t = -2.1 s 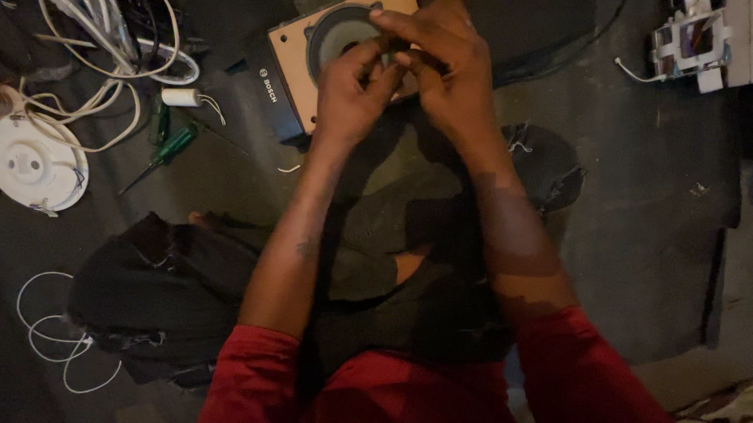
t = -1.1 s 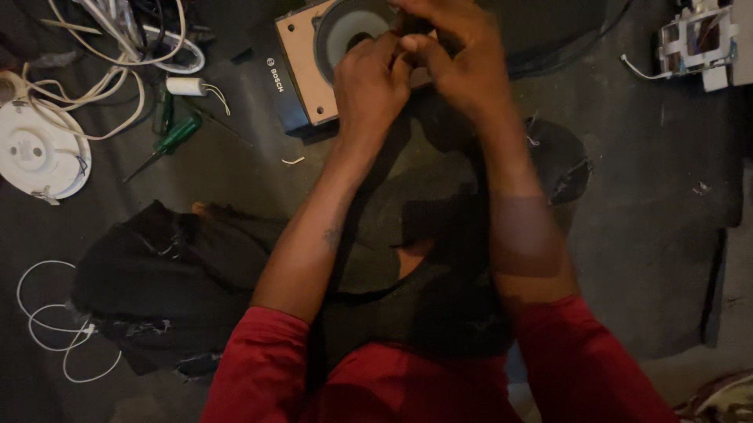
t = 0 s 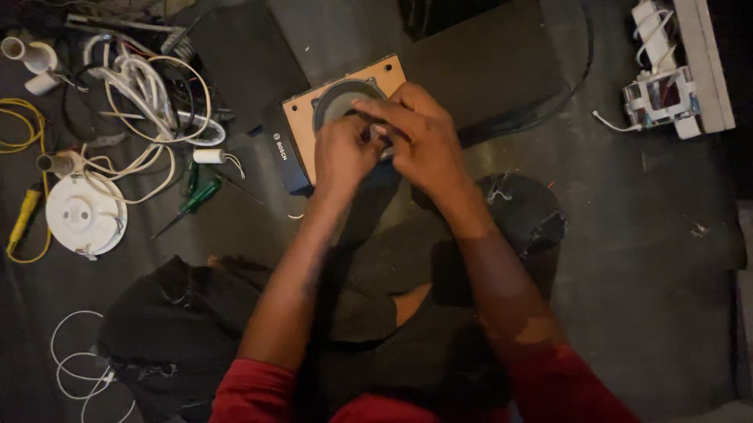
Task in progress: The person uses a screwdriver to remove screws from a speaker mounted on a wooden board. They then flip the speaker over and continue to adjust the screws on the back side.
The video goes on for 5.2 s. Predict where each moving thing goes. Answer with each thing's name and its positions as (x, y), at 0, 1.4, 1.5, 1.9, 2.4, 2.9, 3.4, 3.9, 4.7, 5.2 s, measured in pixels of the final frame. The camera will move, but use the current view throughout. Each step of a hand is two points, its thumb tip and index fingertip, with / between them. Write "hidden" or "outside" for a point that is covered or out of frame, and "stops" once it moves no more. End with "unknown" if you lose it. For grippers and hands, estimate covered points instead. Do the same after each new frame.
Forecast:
green-handled screwdriver: (376, 129) (383, 112) (383, 116) (377, 105) (379, 112) (394, 114) (372, 125) (384, 117) (388, 128) (389, 123)
left hand: (379, 134)/(371, 130) (391, 130)/(371, 108) (388, 134)/(377, 124) (380, 123)/(372, 110) (385, 126)/(383, 117) (388, 132)/(385, 110) (390, 125)/(382, 109) (384, 131)/(383, 120) (390, 129)/(387, 119) (394, 134)/(394, 123)
right hand: (386, 128)/(359, 101) (404, 112)/(374, 90) (407, 115)/(365, 92) (378, 108)/(375, 86) (385, 109)/(382, 103) (369, 107)/(398, 100) (382, 127)/(366, 112) (378, 121)/(372, 102) (385, 123)/(372, 103) (402, 122)/(379, 97)

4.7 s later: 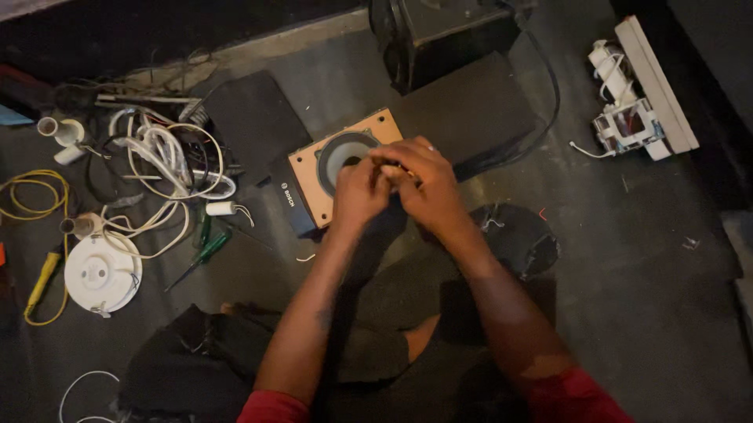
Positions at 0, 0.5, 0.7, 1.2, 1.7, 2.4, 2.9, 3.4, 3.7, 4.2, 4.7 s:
green-handled screwdriver: (385, 168) (385, 164) (382, 163) (381, 165) (379, 162) (381, 162) (385, 151) (374, 161) (381, 157) (387, 156) (390, 153)
right hand: (382, 164)/(371, 148) (397, 163)/(376, 143) (397, 165)/(366, 136) (374, 171)/(365, 142) (379, 165)/(366, 140) (381, 166)/(365, 143) (386, 162)/(372, 131) (369, 175)/(357, 142) (382, 162)/(358, 128) (393, 154)/(376, 126) (399, 146)/(391, 120)

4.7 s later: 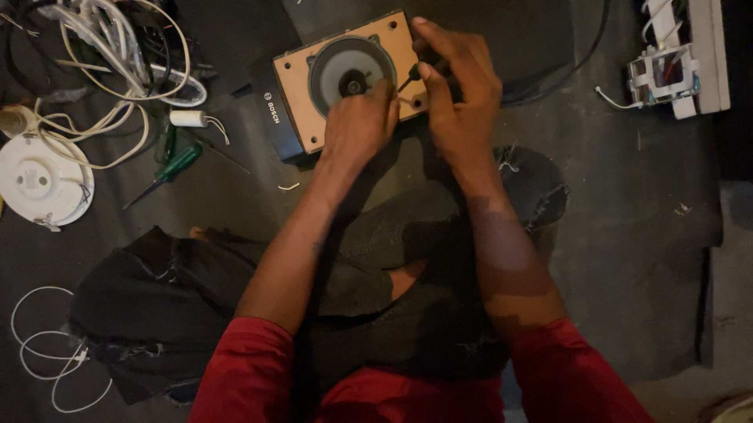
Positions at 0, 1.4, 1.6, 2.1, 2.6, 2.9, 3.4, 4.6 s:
green-handled screwdriver: (413, 74) (409, 77) (409, 77) (400, 78) (393, 59) (391, 60) (400, 86) (255, 185)
small metal screws: hidden hidden hidden hidden (349, 74) (334, 103) (333, 107) hidden
left hand: (399, 101)/(388, 91) (407, 103)/(387, 97) (398, 111)/(397, 101) (397, 98)/(386, 104) (337, 61)/(347, 76) (321, 72)/(334, 71) (316, 71)/(326, 65) (222, 176)/(229, 175)
right hand: (425, 65)/(421, 26) (419, 73)/(411, 38) (417, 73)/(410, 38) (398, 79)/(390, 50) (410, 67)/(425, 38) (404, 66)/(416, 38) (405, 61)/(400, 29) (218, 178)/(210, 170)

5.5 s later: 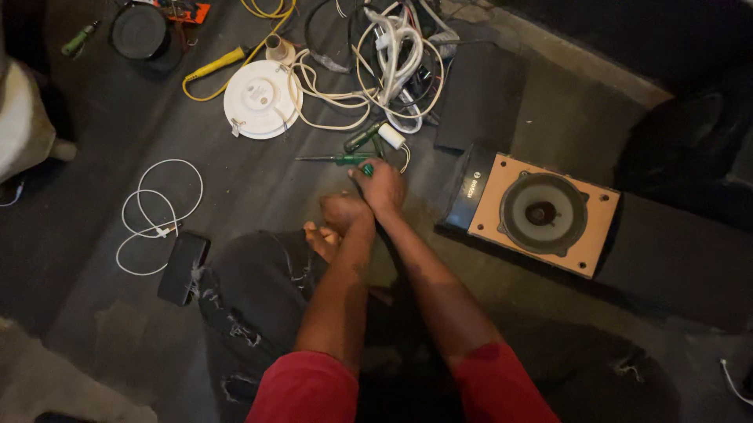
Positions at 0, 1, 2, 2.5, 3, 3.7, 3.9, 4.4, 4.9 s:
green-handled screwdriver: (371, 179) (406, 185) (565, 252) (590, 259) (588, 256) (568, 250) stops
round speaker driver: (542, 214) (542, 214) (542, 214) (542, 214) (543, 266) (625, 308) stops
black Bosch speaker cabinet with wooden panel: (534, 213) (534, 213) (534, 213) (534, 213) (540, 269) (658, 322) stops
left hand: (347, 192)/(346, 201) (381, 158)/(386, 158) (530, 158)/(539, 166) (593, 155)/(588, 164) (549, 202)/(524, 203) (466, 159)/(476, 172) (464, 157)/(470, 170) (465, 158)/(475, 168) (459, 161)/(466, 162)
right hand: (351, 174)/(362, 170) (394, 178)/(396, 170) (555, 233)/(551, 219) (626, 229)/(613, 212) (634, 225)/(619, 211) (602, 215)/(590, 203) (597, 215)/(585, 203) (589, 216)/(582, 198) (589, 217)/(582, 200)

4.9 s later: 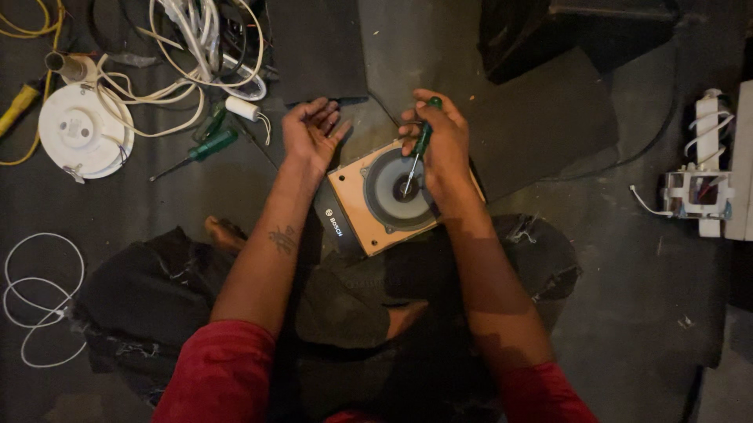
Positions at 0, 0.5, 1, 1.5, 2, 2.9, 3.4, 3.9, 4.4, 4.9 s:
green-handled screwdriver: (420, 145) (429, 138) (453, 141) (446, 140) (443, 148) (456, 126) (463, 127) (480, 119) (475, 121) (463, 135)
round speaker driver: (402, 190) (402, 190) (402, 190) (402, 190) (408, 174) (406, 167) (409, 151) (418, 139) stops
black Bosch speaker cabinet with wooden panel: (395, 197) (395, 197) (395, 197) (395, 197) (395, 197) (394, 165) (396, 156) (402, 160) stops
left hand: (311, 105)/(323, 102) (309, 100)/(313, 87) (380, 124)/(385, 112) (385, 151)/(388, 136) (395, 160)/(385, 139) (429, 212)/(426, 127) (429, 195)/(409, 131) (425, 176)/(392, 128) (424, 161)/(391, 143) (418, 150)/(397, 145)
right hand: (423, 106)/(416, 92) (430, 99)/(424, 86) (467, 99)/(461, 80) (434, 140)/(444, 141) (419, 150)/(439, 133) (447, 124)/(452, 103) (447, 116)/(452, 101) (462, 107)/(459, 97) (456, 116)/(451, 102) (443, 152)/(436, 134)

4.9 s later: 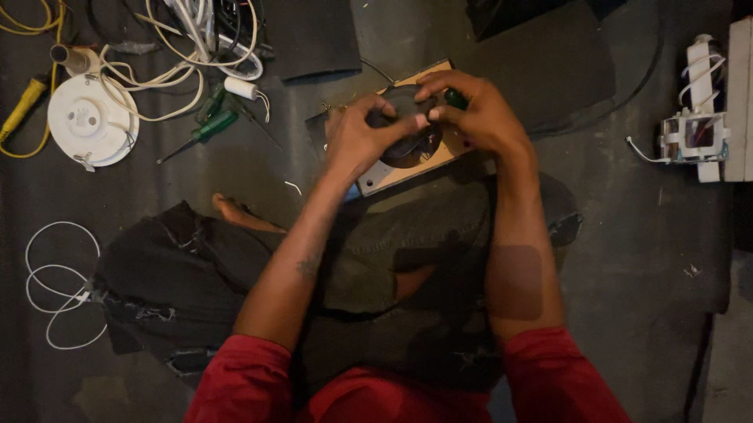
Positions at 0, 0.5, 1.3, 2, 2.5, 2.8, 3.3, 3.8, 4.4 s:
green-handled screwdriver: (456, 100) (476, 90) (465, 97) (466, 92) (465, 109) (466, 109) (455, 95) (447, 102) (452, 97)
round speaker driver: (404, 109) (411, 111) (401, 113) (402, 115) (406, 119) (408, 111) (401, 122) stops
left hand: (411, 119)/(389, 116) (375, 103)/(385, 93) (358, 87)/(373, 118) (357, 93)/(381, 106) (366, 94)/(379, 114) (424, 143)/(370, 76) (406, 115)/(361, 91) (391, 107)/(373, 90) (391, 107)/(374, 94)
right hand: (437, 120)/(428, 102) (447, 98)/(446, 85) (439, 98)/(437, 92) (441, 92)/(438, 79) (437, 84)/(439, 95) (443, 81)/(444, 94) (433, 91)/(440, 100) (410, 111)/(425, 102) (419, 95)/(428, 98)

